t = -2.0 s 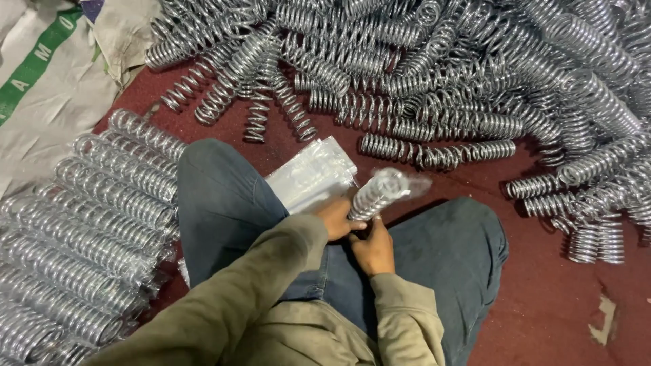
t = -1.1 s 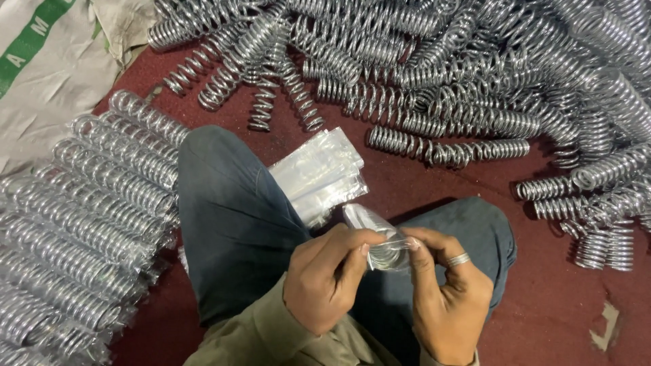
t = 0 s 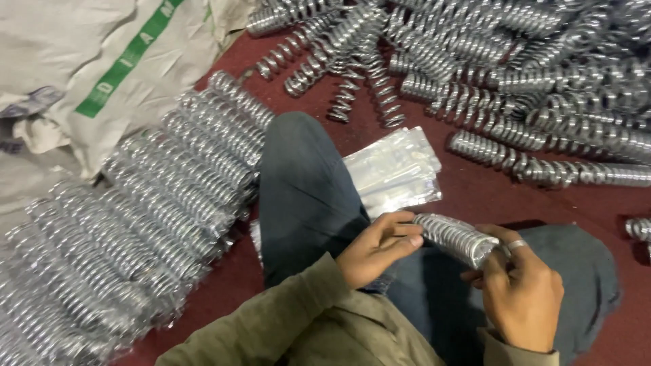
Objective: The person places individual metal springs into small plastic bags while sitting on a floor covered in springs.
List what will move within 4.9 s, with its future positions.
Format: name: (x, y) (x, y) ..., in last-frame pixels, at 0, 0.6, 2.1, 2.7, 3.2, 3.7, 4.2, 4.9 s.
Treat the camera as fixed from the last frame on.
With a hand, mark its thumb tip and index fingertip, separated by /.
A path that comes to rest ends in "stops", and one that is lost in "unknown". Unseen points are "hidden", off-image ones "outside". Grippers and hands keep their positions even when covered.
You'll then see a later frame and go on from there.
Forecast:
chrome coil spring: (453, 239) (190, 168) (202, 207) stops
clear plastic bag: (453, 239) (190, 168) (202, 207) stops
chrome coil spring: hidden hidden (611, 206) (440, 239) (447, 248) (456, 259) stops
clear plastic bag: hidden hidden (382, 167) (377, 140) (467, 270) (409, 337) (391, 323) (425, 293)
left hand: (413, 242)/(417, 215) (219, 175)/(161, 147) (370, 151)/(366, 150) (361, 137)/(372, 116) (481, 274)/(487, 231) (451, 337)/(461, 299) (420, 254)/(412, 284) (448, 225)/(448, 231)
right hand: (495, 261)/(478, 232) (372, 294)/(353, 262) (618, 206)/(616, 183) (448, 229)/(444, 216) (543, 267)/(526, 270) (466, 309)/(471, 310) (446, 305)/(440, 312) (474, 225)/(460, 239)

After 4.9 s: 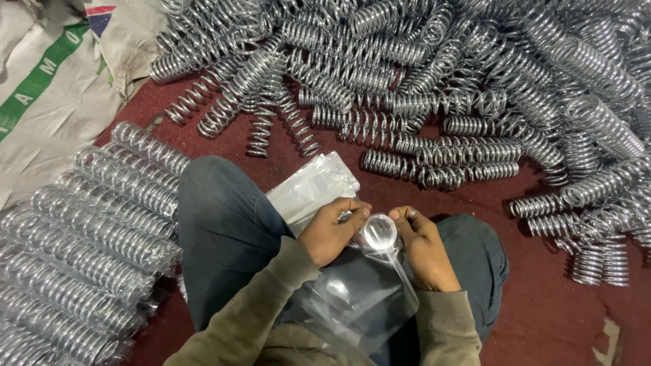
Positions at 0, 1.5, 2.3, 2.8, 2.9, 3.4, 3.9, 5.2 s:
chrome coil spring: (374, 233) (362, 212) (358, 267) (351, 249) (310, 245) (30, 304) (58, 275) (58, 275)
clear plastic bag: (361, 280) (365, 205) (359, 267) (354, 248) (314, 244) (30, 304) (58, 275) (58, 275)
chrome coil spring: (471, 154) (471, 154) (471, 154) (471, 154) (471, 154) (471, 154) (460, 163) (385, 220)
clear plastic bag: hidden (312, 307) (312, 307) (312, 307) (312, 307) (202, 331) (60, 360) (350, 271)
left hand: (366, 211)/(369, 217) (364, 233)/(351, 210) (397, 292)/(405, 292) (298, 258)/(297, 233) (276, 254)/(279, 233) (25, 303)/outside (17, 339)/(2, 305) (293, 294)/(328, 299)
right hand: (389, 208)/(380, 223) (341, 271)/(377, 223) (396, 291)/(401, 257) (382, 268)/(368, 237) (349, 286)/(322, 256) (344, 280)/(342, 246) (424, 168)/(442, 159) (390, 249)/(388, 240)

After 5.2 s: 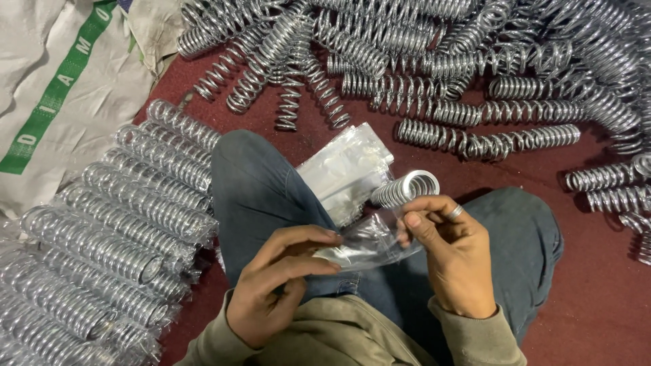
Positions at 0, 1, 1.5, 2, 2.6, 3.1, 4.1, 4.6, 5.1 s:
clear plastic bag: (366, 242) (349, 277) (381, 270) (398, 247) (406, 187) (413, 195) (389, 184) (395, 188) (396, 192)
left hand: (302, 263)/(336, 268) (369, 205)/(373, 236) (391, 213)/(390, 231) (399, 169)/(398, 180) (380, 175)/(384, 181) (384, 193)/(386, 196) (367, 199)/(369, 202) (386, 213)/(380, 176) (404, 228)/(388, 186)
right hand: (408, 218)/(406, 209) (404, 243)/(398, 251) (413, 213)/(418, 224) (434, 172)/(429, 178) (413, 172)/(403, 176) (406, 185)/(406, 172) (393, 201)/(409, 188) (396, 208)/(396, 193) (407, 229)/(415, 196)

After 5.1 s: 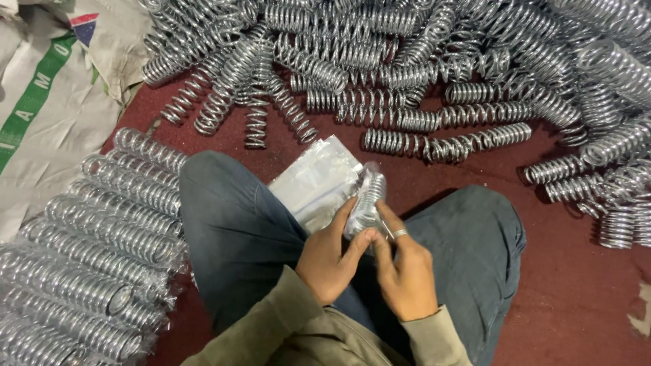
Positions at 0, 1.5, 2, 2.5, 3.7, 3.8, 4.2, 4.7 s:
chrome coil spring: (366, 203) (253, 221) (18, 314) (38, 317) stops
clear plastic bag: (366, 201) (255, 221) (18, 314) (38, 317) stops
chrome coil spring: (480, 140) (480, 140) (480, 140) (480, 140) (479, 168) (465, 180) (369, 206) (366, 218)
left hand: (371, 234)/(357, 196) (257, 236)/(245, 197) (49, 298)/outside (264, 177)/(269, 165) (280, 179)/(271, 173) (296, 183)/(280, 173) (282, 168)/(280, 167) (292, 140)/(312, 128)
right hand: (376, 236)/(382, 203) (288, 290)/(273, 227) unknown

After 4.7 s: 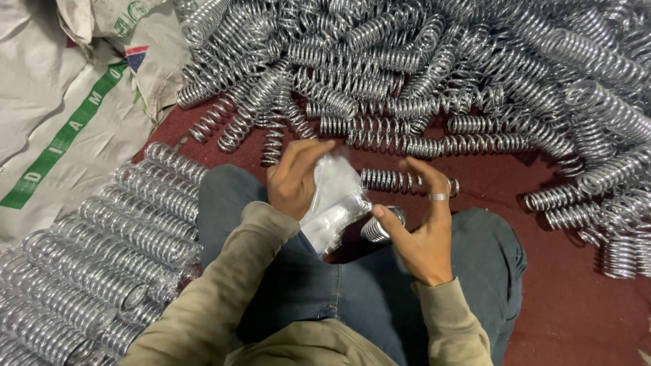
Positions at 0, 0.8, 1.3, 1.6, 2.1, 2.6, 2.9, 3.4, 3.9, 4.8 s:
chrome coil spring: (380, 226) (380, 226) (380, 226) (380, 226) (380, 226) (377, 235) (378, 231) (390, 211) (375, 235) (374, 240)
clear plastic bag: (334, 183) (378, 301) (369, 322) (342, 307) (318, 267) (381, 213) (394, 223) (400, 210) (386, 238) (396, 254)
left hand: (316, 153)/(333, 144) (343, 245)/(371, 260) (367, 297)/(383, 320) (356, 242)/(362, 260) (369, 210)/(373, 216) (356, 229)/(351, 234) (360, 241)/(367, 220) (387, 241)/(374, 226) (370, 234)/(368, 242) (369, 242)/(371, 251)
right hand: (375, 205)/(410, 158) (450, 264)/(435, 277) (400, 294)/(411, 305) (387, 275)/(387, 283) (399, 211)/(393, 215) (375, 236)/(378, 232) (393, 245)/(394, 232) (351, 261)/(392, 232) (405, 242)/(402, 236) (432, 257)/(438, 287)

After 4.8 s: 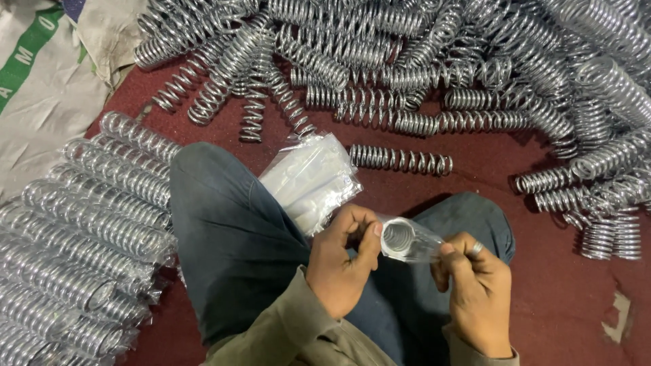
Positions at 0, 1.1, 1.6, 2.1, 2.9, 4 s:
chrome coil spring: (397, 238) (313, 234) outside (23, 273) hidden hidden
clear plastic bag: (407, 240) (360, 223) outside (39, 268) hidden hidden
chrome coil spring: (401, 160) (401, 160) (401, 160) (401, 160) (382, 165) (384, 177)
clear plastic bag: hidden hidden hidden hidden (305, 165) (337, 166)
left hand: (377, 228)/(379, 237) (323, 277)/(323, 242) (30, 319)/outside (77, 212)/(39, 191) (185, 155)/(172, 146) (338, 147)/(333, 149)
right hand: (446, 243)/(451, 276) (379, 240)/(369, 220) (331, 277)/(324, 234) (419, 180)/(428, 148) (391, 179)/(406, 156) (362, 160)/(383, 130)

